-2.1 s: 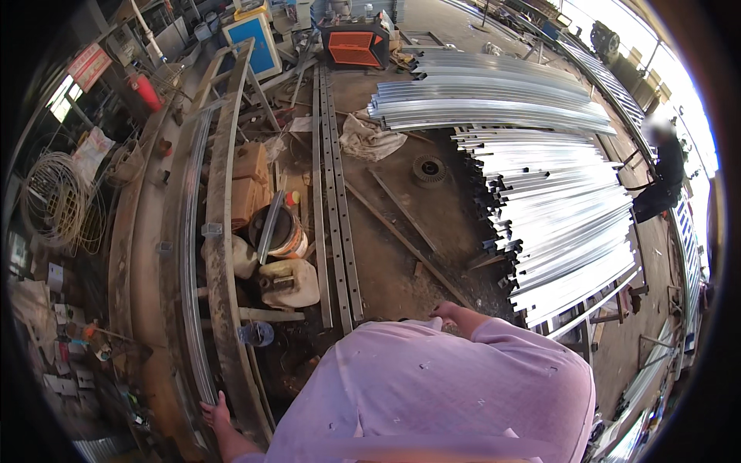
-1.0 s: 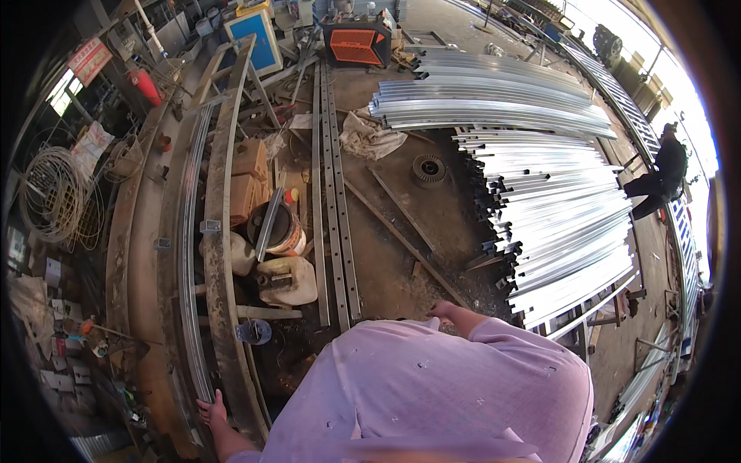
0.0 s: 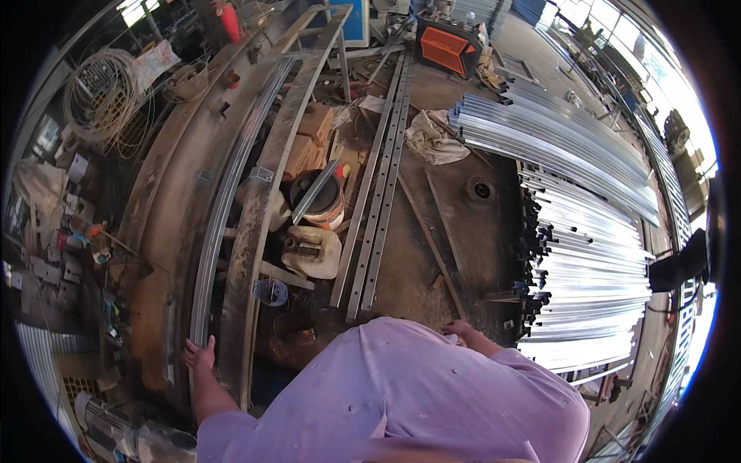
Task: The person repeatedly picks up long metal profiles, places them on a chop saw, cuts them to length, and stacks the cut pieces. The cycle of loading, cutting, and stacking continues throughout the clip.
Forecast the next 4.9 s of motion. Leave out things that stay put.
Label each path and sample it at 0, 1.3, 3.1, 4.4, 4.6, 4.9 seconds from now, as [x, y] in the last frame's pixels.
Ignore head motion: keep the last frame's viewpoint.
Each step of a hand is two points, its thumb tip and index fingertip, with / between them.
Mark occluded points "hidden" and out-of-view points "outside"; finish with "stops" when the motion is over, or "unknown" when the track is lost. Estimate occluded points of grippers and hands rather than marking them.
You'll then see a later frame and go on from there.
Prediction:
bundle of silver metal tubes: [223, 197] [211, 260] [207, 256] [528, 190] [549, 182] [558, 171]
left hand: [213, 337]/[184, 338] [310, 410]/[289, 410] [220, 368]/[184, 371] [281, 209]/[275, 195] [316, 200]/[307, 177] [363, 172]/[360, 152]
right hand: [437, 329]/[440, 331] [423, 302]/[426, 302] [213, 189]/[211, 198] [532, 189]/[518, 185] [549, 183]/[531, 180] [556, 170]/[547, 186]

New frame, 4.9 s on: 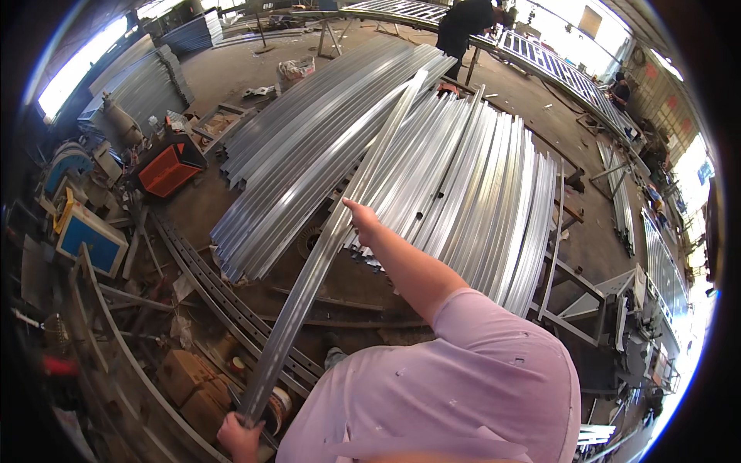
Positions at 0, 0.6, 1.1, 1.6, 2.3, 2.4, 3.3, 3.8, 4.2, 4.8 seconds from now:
bundle of silver metal tubes: [345, 211] [312, 179] [311, 178] [331, 174] [331, 174] [331, 174] hidden hidden hidden hidden
left hand: [262, 426]/[242, 421] [264, 274]/[247, 264] [264, 261]/[244, 236] [288, 360]/[275, 351] [401, 458]/[399, 461] [409, 462]/outside [502, 455]/[504, 454] [532, 437]/[536, 433] outside outside
right hand: [341, 200]/[350, 210] [382, 330]/[386, 332] [399, 350]/[409, 350] [375, 314]/[381, 308] [373, 387]/[370, 377] [375, 393]/[372, 384] outside outside outside outside

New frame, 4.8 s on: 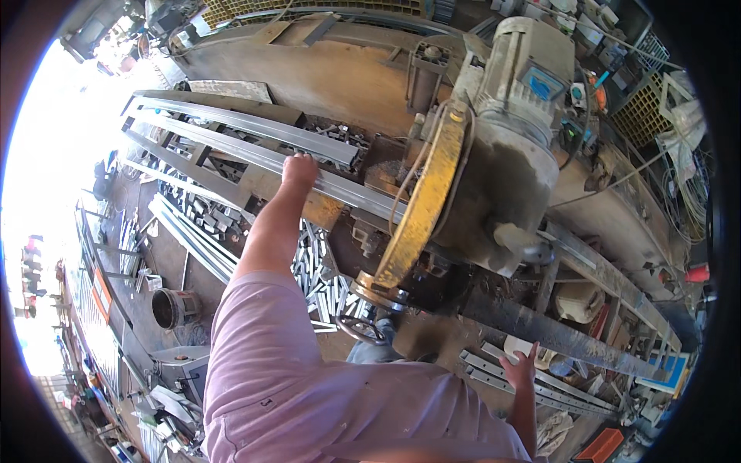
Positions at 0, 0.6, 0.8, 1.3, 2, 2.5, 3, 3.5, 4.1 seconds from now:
bundle of silver metal tubes: [255, 154] [245, 151] [235, 150] [221, 143] [232, 136] [232, 136] [232, 136] [235, 140] [233, 124]
left hand: [310, 171]/[307, 168] [300, 167]/[296, 164] [312, 176]/[312, 170] [277, 175]/[277, 152] [292, 398]/[291, 397] [274, 314]/[256, 303] [271, 191]/[251, 176] [275, 152]/[253, 134] [274, 136]/[256, 121]
right hand: [501, 359]/[515, 355] [504, 357]/[513, 357] [503, 357]/[512, 357] [505, 357]/[515, 357] [509, 344]/[522, 341] [421, 386]/[418, 348] [284, 229]/[304, 181] [321, 178]/[347, 138] [324, 161]/[349, 127]

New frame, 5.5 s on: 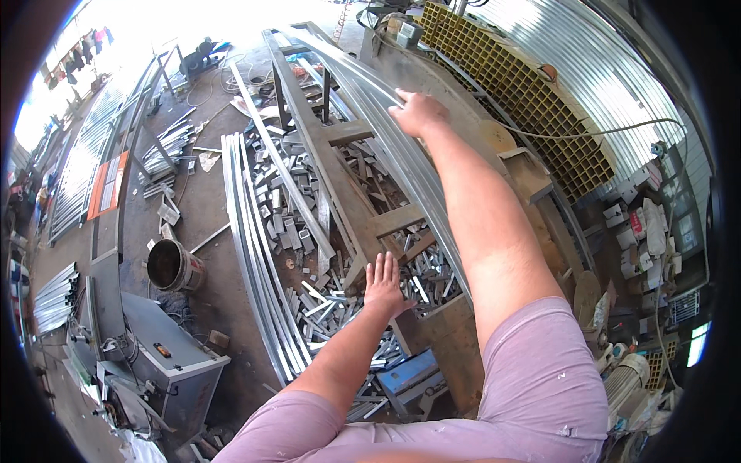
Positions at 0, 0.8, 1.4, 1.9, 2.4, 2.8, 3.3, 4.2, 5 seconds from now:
pair of silver metal tubes: [388, 93] [428, 142] [401, 262] [444, 320] [427, 262] [437, 280] [440, 305] [478, 362] [485, 374]
metal vise handwheel: outside outside outside outside outside [397, 461] outside [399, 461] [404, 456]
left hand: [414, 302]/[393, 258] [405, 296]/[385, 247] [412, 311]/[442, 293] [427, 321]/[457, 304] [437, 271]/[445, 263] [449, 286]/[450, 278] [444, 295]/[443, 287] [462, 343]/[473, 338] [461, 353]/[481, 337]
right hand: [391, 110]/[400, 91] [522, 280]/[531, 249] outside/[496, 449] outside/[511, 461] outside outside outside outside outside/[423, 460]

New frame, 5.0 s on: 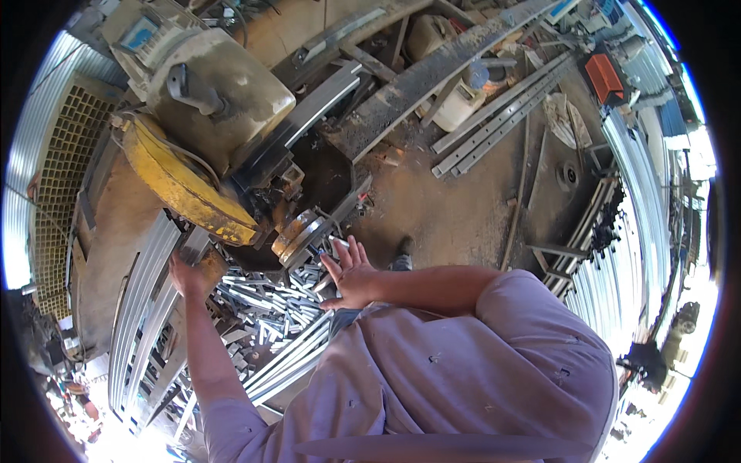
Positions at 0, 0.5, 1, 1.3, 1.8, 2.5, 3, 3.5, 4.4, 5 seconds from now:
pair of silver metal tubes: [191, 251] [202, 261] [189, 267] [228, 195] [277, 147] [314, 105] [327, 89] [392, 40] [369, 58] [399, 37]
metal vise handwheel: [330, 272] [319, 261] hidden hidden hidden hidden hidden hidden hidden hidden
left hand: [197, 265]/[177, 252] [340, 258]/[328, 249] [315, 117]/[293, 101] [310, 121]/[289, 108] [370, 79]/[349, 68] [392, 63]/[374, 46] [400, 54]/[381, 46] [469, 11]/outside [429, 34]/[411, 27] [457, 19]/[439, 11]
right hand: [324, 308]/[325, 254] [433, 225]/[439, 214] [504, 248]/[501, 251] [518, 266]/[515, 277] [523, 203]/[517, 212] [538, 206]/[535, 216] [529, 232]/[526, 242] [532, 224]/[527, 232] [529, 200]/[526, 211] [529, 230]/[526, 242]

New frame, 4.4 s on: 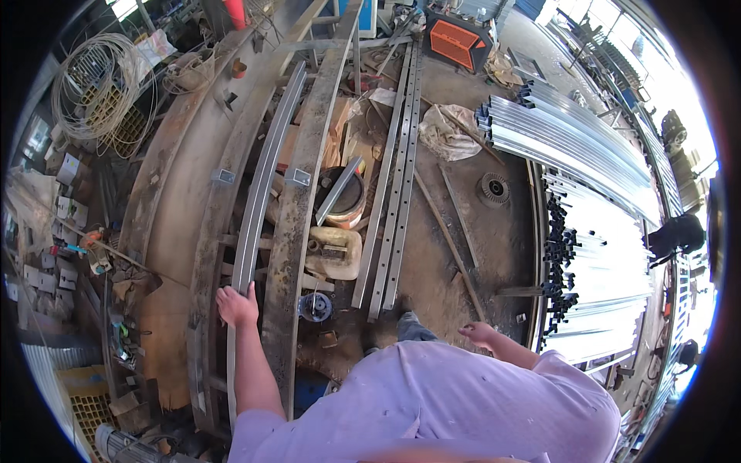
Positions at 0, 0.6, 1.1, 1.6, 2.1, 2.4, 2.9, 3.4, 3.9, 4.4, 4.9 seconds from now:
pair of silver metal tubes: [237, 307] [243, 253] [244, 237] [234, 233] [234, 328] [234, 328] [249, 373] [252, 374] [250, 380] [246, 372] [250, 370]
left hand: [251, 282]/[233, 292] [260, 223]/[239, 232] [266, 197]/[244, 205] [257, 227]/[238, 226] [363, 398]/[351, 401] [375, 419]/[367, 423] outside [354, 453]/[343, 456] [348, 457]/[342, 460] outside outside
right hand: [457, 331]/[464, 332] [474, 354]/[480, 355] [466, 342]/[471, 343] [473, 325]/[479, 327] [411, 287]/[414, 276] [327, 329]/[317, 310] [259, 337]/[230, 315] [262, 322]/[233, 302] [261, 321]/[232, 303] [263, 307]/[233, 293] [261, 304]/[234, 292]

